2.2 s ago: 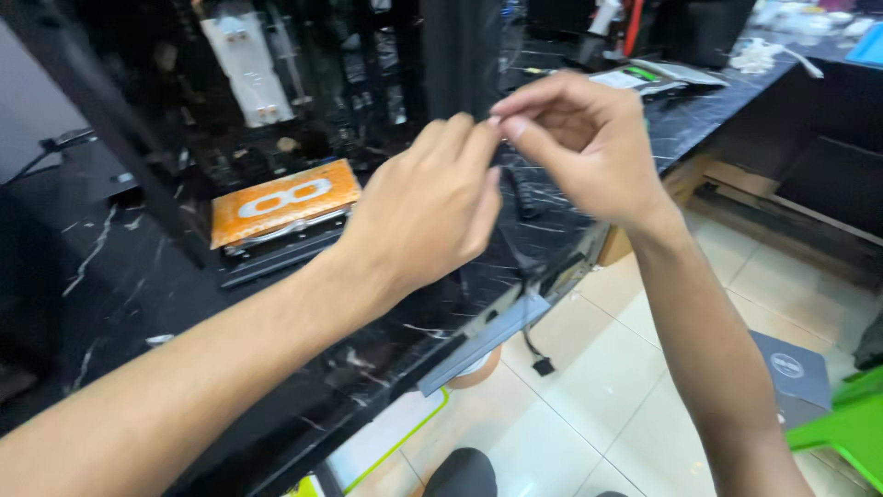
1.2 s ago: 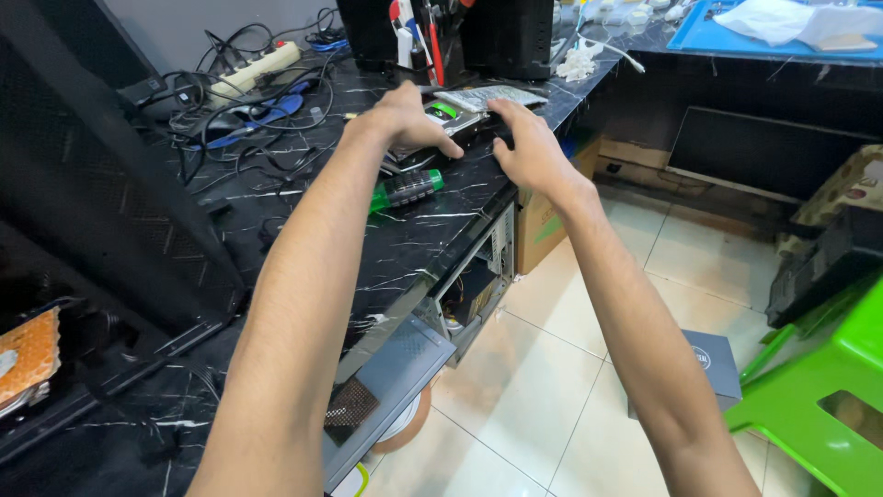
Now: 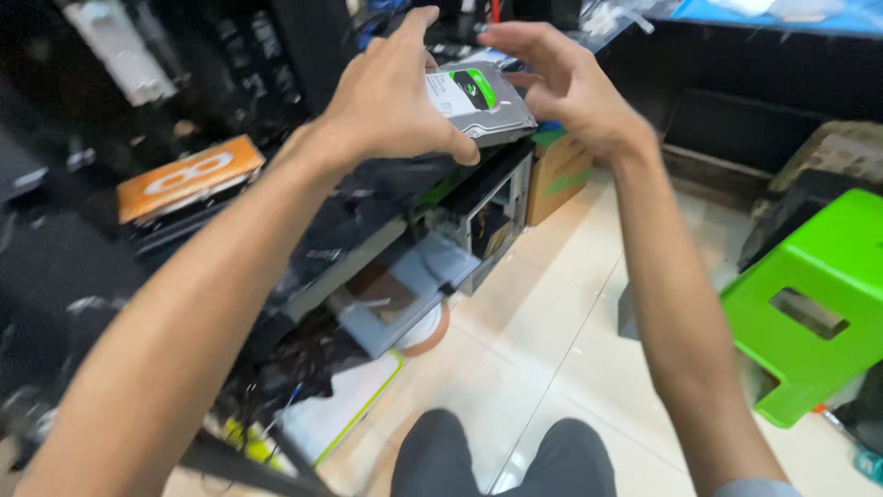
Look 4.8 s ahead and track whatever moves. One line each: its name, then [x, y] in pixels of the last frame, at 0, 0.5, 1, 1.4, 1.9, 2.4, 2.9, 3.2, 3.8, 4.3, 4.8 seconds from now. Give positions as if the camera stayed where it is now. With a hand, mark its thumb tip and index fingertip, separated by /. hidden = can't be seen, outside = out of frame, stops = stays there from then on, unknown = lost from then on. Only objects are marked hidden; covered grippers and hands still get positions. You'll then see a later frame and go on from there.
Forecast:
hard drive with green and white label: [466, 101] [304, 159] [210, 155] [193, 166] [183, 174] [181, 176] [180, 168] [196, 175] [202, 166] stops
left hand: [473, 154]/[434, 6] [284, 226]/[236, 81] [222, 204]/[187, 159] [255, 212]/[194, 180] [265, 221]/[215, 206] [264, 220]/[218, 207] [214, 196]/[170, 147] [235, 193]/[180, 136] [239, 189]/[183, 133] [240, 187]/[187, 130] [241, 191]/[176, 130]
right hand: [531, 96]/[494, 34] [314, 235]/[232, 126] [224, 185]/[163, 135] [195, 182]/[138, 139] [181, 186]/[129, 150] [178, 188]/[123, 155] [200, 154]/[180, 131] [210, 136]/[193, 124] [231, 138]/[221, 138] [235, 128]/[228, 127] [235, 134]/[228, 125]

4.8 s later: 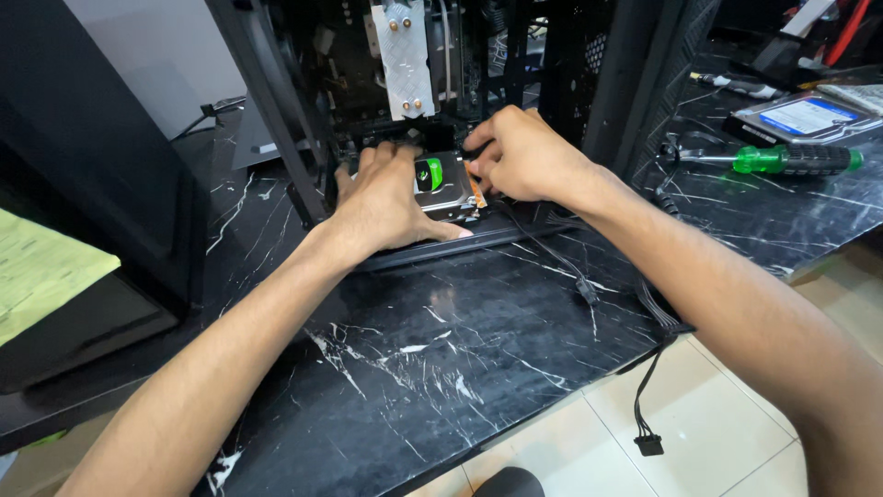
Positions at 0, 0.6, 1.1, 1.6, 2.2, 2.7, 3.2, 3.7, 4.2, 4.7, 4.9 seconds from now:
left hand: [465, 244]/[417, 151] [463, 247]/[424, 155] [470, 241]/[423, 148] [468, 242]/[426, 152] [470, 242]/[426, 152] [475, 238]/[435, 155] [448, 244]/[420, 155] [447, 241]/[426, 162] [458, 250]/[411, 169] [453, 244]/[420, 168] [451, 243]/[418, 168]
right hand: [474, 168]/[466, 152] [458, 154]/[476, 127] [454, 156]/[465, 135] [484, 192]/[471, 172] [478, 204]/[467, 164] [483, 181]/[470, 145] [486, 181]/[472, 154] [482, 186]/[467, 159] [480, 186]/[468, 156] [483, 185]/[466, 157] [499, 177]/[465, 159]

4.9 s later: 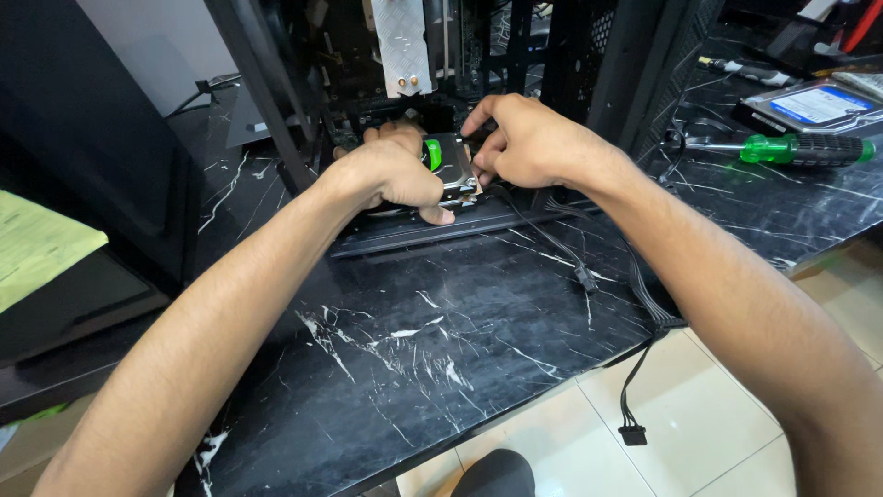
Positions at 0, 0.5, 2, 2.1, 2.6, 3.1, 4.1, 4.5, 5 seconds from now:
hard drive with green and white label: [430, 160] [431, 163] [391, 174] [392, 173] [431, 162] [438, 164] stops
black power cable with connectors: [640, 290] [640, 290] [640, 290] [640, 290] [656, 283] stops
left hand: [447, 227]/[416, 149] [446, 212]/[405, 135] [490, 202]/[459, 143] [485, 206]/[459, 143] [487, 217]/[435, 139] [493, 219]/[449, 137] stops
right hand: [497, 160]/[464, 140] [493, 150]/[470, 136] [506, 149]/[488, 120] [504, 159]/[486, 135] [513, 176]/[484, 164] [528, 174]/[503, 144] [525, 192]/[489, 126] [525, 195]/[487, 129] [535, 179]/[501, 165]

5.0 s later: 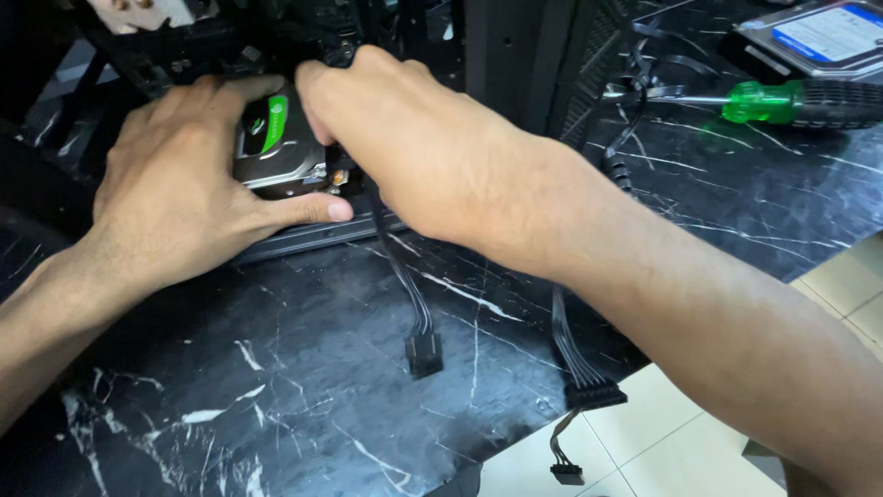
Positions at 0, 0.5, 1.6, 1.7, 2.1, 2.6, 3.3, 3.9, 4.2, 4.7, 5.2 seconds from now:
black power cable with connectors: [563, 329] [565, 339] [562, 331] [560, 330] [555, 330] [555, 332] [556, 332] [556, 333] [555, 333] [553, 332] [549, 344]
left hand: [348, 216]/[280, 87] [348, 216]/[273, 85] [339, 218]/[277, 83] [336, 218]/[281, 89] [332, 225]/[279, 88] [333, 225]/[279, 86] [334, 227]/[276, 85] [326, 227]/[276, 82] [328, 226]/[273, 78] stops
right hand: [399, 157]/[338, 137] [418, 177]/[355, 137] [389, 157]/[347, 142] [385, 165]/[340, 106] [366, 175]/[335, 115] [363, 179]/[339, 122] [363, 175]/[330, 117] [366, 167]/[329, 96] [353, 169]/[330, 101] [340, 179]/[329, 99] [359, 163]/[321, 111]

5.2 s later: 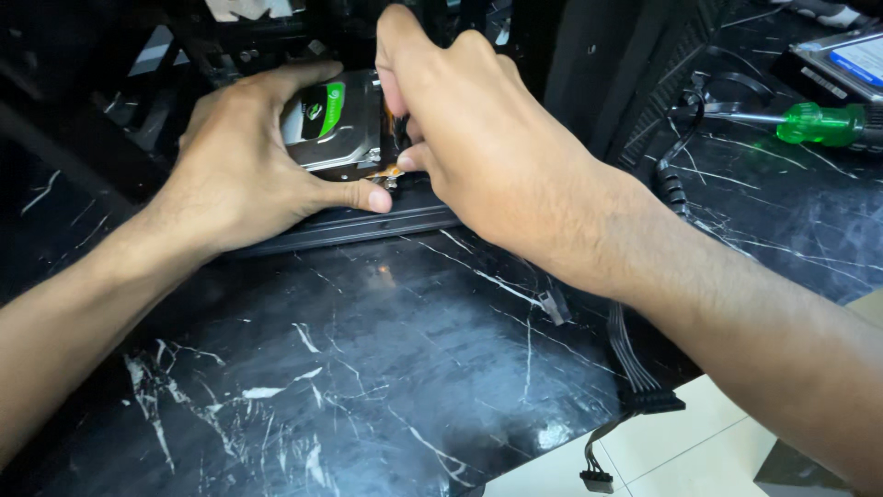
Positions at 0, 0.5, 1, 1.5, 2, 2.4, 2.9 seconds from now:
hard drive with green and white label: [317, 120] [310, 123] [309, 119] [305, 116] [298, 118] [303, 116] [309, 123]
black power cable with connectors: [621, 340] [613, 341] [616, 336] [617, 344] [630, 372] [620, 365] [618, 366]
left hand: [392, 212]/[340, 71] [394, 212]/[348, 92] [393, 213]/[346, 85] [390, 209]/[344, 77] [380, 212]/[332, 65] [388, 208]/[350, 78] [391, 213]/[350, 69]
right hand: [425, 156]/[401, 103] [407, 157]/[403, 106] [407, 164]/[404, 107] [390, 165]/[393, 107] [393, 156]/[409, 154] [404, 152]/[422, 156] [405, 155]/[423, 161]

